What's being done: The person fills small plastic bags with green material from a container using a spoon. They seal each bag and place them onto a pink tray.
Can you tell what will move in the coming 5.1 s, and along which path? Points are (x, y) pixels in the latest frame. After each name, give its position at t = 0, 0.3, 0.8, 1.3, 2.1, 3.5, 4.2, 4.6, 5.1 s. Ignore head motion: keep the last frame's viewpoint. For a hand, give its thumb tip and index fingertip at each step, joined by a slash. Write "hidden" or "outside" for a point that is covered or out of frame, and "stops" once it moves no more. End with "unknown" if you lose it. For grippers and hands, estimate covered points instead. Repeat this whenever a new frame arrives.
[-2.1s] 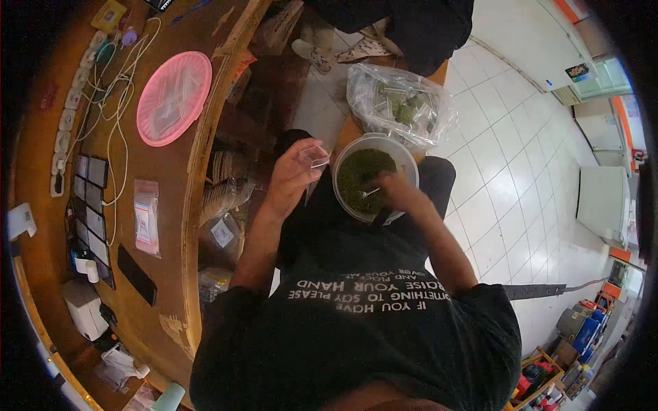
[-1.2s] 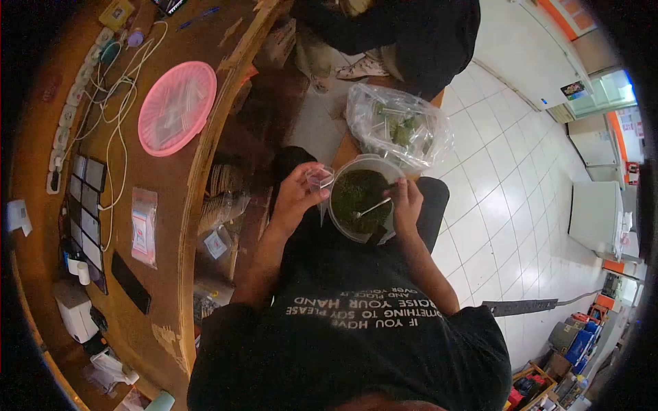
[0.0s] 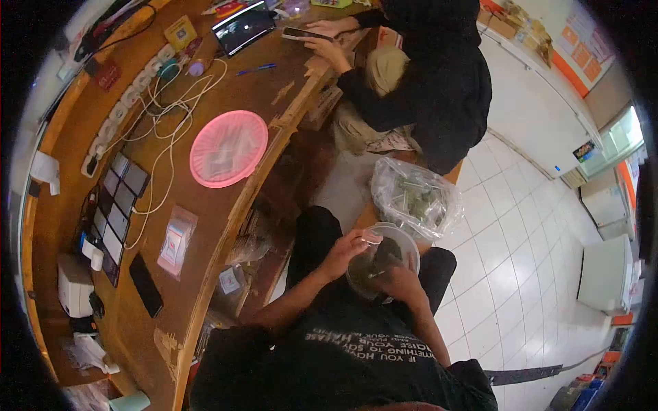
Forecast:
small clear zip bag: (368, 241) (379, 248) (384, 255) (377, 244) hidden hidden hidden hidden hidden
small clear zip bag: hidden hidden hidden hidden hidden (202, 121) (320, 209) (380, 237) (388, 237)
left hand: (367, 244)/(375, 238) (374, 246)/(379, 245) (381, 253)/(382, 250) (368, 233)/(371, 231) (246, 160)/(220, 153) (216, 137)/(198, 128) (319, 193)/(317, 176) (374, 242)/(375, 223) (374, 238)/(374, 232)
right hand: (380, 277)/(378, 269) (388, 258)/(390, 253) (391, 259)/(390, 254) (387, 249)/(386, 246) (438, 226)/(444, 213) (432, 231)/(440, 217) (389, 249)/(400, 223) (400, 240)/(399, 236) (399, 241)/(405, 227)

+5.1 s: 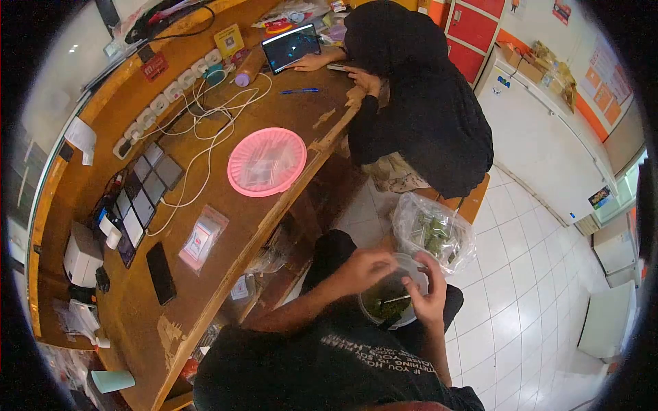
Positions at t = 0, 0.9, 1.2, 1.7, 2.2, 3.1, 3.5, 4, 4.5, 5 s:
small clear zip bag: (405, 265) (407, 279) (401, 274) (398, 275) (400, 268) (401, 277) (401, 272) (408, 272) (396, 283) (373, 262)
left hand: (393, 265)/(393, 259) (400, 284)/(400, 278) (396, 280)/(397, 276) (394, 285)/(389, 282) (386, 275)/(381, 267) (399, 298)/(407, 266) (382, 265)/(385, 273) (392, 278)/(386, 288) (407, 297)/(410, 265) (380, 275)/(382, 247)
right hand: (415, 269)/(422, 257) (398, 288)/(402, 286) (396, 286)/(399, 284) (394, 287)/(397, 283) (403, 280)/(407, 282) (398, 284)/(403, 279) (418, 284)/(417, 281) (430, 277)/(430, 274) (400, 292)/(403, 281) (427, 276)/(425, 274)

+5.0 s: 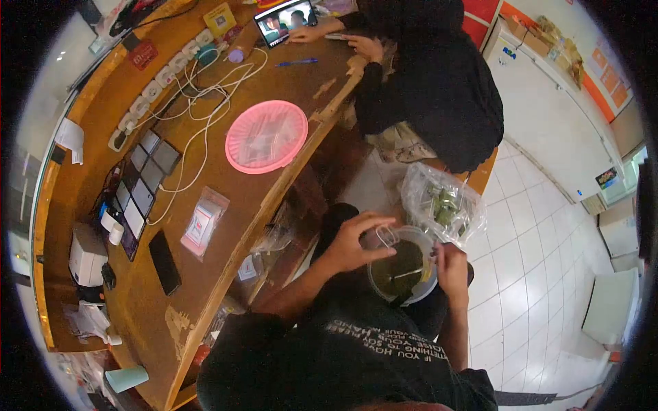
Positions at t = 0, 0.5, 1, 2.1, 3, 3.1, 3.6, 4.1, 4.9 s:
black spoon: hidden (401, 275) (402, 274) (408, 254) (425, 260) (430, 260) (442, 260) hidden hidden
small clear zip bag: (383, 237) (371, 231) (365, 230) (368, 233) (387, 248) (392, 252) (410, 254) (404, 254) (411, 258)
left hand: (392, 251)/(393, 221) (379, 245)/(378, 216) (373, 243)/(374, 216) (375, 247)/(376, 222) (391, 261)/(394, 235) (396, 264)/(400, 238) (414, 263)/(413, 238) (399, 244)/(407, 242) (409, 252)/(409, 248)
right hand: (439, 251)/(437, 249) (410, 281)/(400, 273) (397, 286)/(396, 285) (411, 253)/(412, 245) (459, 258)/(449, 259) (462, 258)/(453, 260) (447, 273)/(451, 272) (410, 263)/(410, 256) (416, 257)/(418, 253)

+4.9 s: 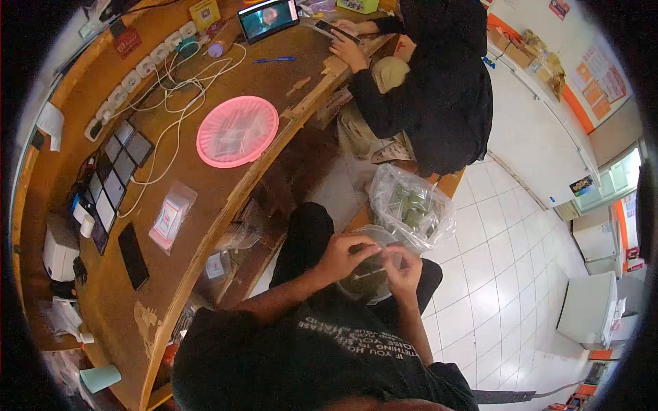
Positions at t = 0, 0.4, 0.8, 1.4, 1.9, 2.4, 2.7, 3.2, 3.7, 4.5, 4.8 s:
small clear zip bag: (377, 256) (369, 245) (358, 212) hidden hidden hidden hidden hidden hidden hidden hidden
small clear zip bag: hidden hidden hidden hidden (359, 194) (367, 237) (380, 249) (383, 243) (371, 239) (379, 245) (337, 239)
left hand: (375, 250)/(375, 246) (367, 236)/(366, 235) (349, 208)/(348, 194) (260, 118)/(237, 110) (356, 194)/(343, 192) (371, 235)/(358, 226) (376, 249)/(368, 233) (372, 256)/(369, 252) (368, 250)/(365, 248) (370, 249)/(380, 239) (348, 254)/(347, 226)
right hand: (382, 255)/(385, 251) (378, 246)/(379, 242) (399, 225)/(397, 224) (415, 232)/(432, 214) (377, 236)/(384, 215) (374, 245)/(374, 240) (378, 253)/(379, 253) (373, 257)/(377, 257) (372, 250)/(375, 251) (386, 251)/(387, 253) (388, 245)/(384, 247)

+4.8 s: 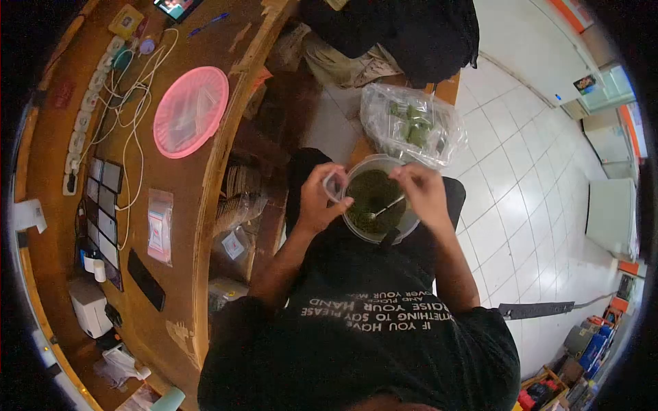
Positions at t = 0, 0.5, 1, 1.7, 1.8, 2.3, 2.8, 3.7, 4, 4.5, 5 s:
black spoon: (390, 236) (376, 193) (378, 185) (413, 183) (415, 182) (416, 182) hidden hidden hidden hidden hidden
small clear zip bag: (334, 186) (328, 190) (326, 187) (351, 189) (362, 189) (372, 181) (371, 197) (380, 193) (377, 195) (368, 172) hidden
left hand: (351, 199)/(340, 167) (340, 205)/(336, 176) (345, 200)/(330, 169) (361, 204)/(353, 172) (369, 201)/(363, 173) (390, 187)/(377, 168) (378, 199)/(376, 179) (373, 187)/(372, 183) (373, 188)/(372, 184) (343, 159)/(343, 155) (205, 103)/(184, 102)
right hand: (394, 177)/(391, 180) (382, 195)/(378, 187) (388, 175)/(381, 181) (447, 176)/(436, 178) (454, 176)/(441, 176) (430, 195)/(429, 193) (387, 206)/(385, 194) (387, 192)/(389, 187) (381, 192)/(383, 185) (390, 166)/(388, 164) (420, 153)/(433, 127)

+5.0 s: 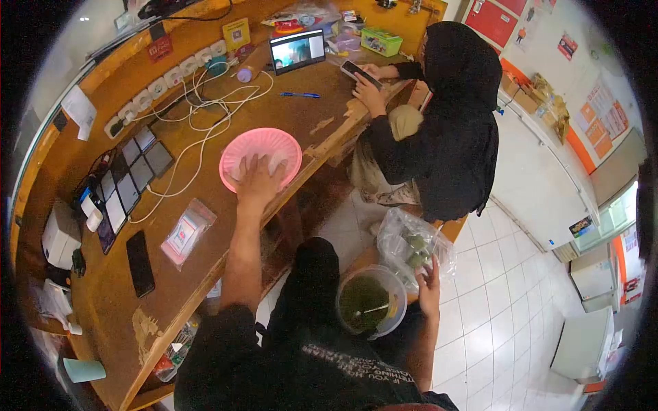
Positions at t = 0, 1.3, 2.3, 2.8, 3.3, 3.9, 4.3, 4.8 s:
small clear zip bag: hidden (385, 283) (380, 290) (371, 294) (382, 284) (383, 288) (386, 290) (367, 276)
left hand: (282, 166)/(264, 152) (387, 291)/(385, 278) (372, 292)/(373, 286) (367, 300)/(363, 295) (374, 275)/(377, 266) (374, 296)/(380, 281) (365, 295)/(368, 297) (369, 290)/(372, 268)
right hand: (417, 274)/(433, 256) (386, 293)/(388, 289) (375, 296)/(376, 291) (368, 299)/(369, 298) (387, 289)/(385, 297) (389, 299)/(390, 295) (406, 294)/(407, 290) (406, 290)/(407, 280)

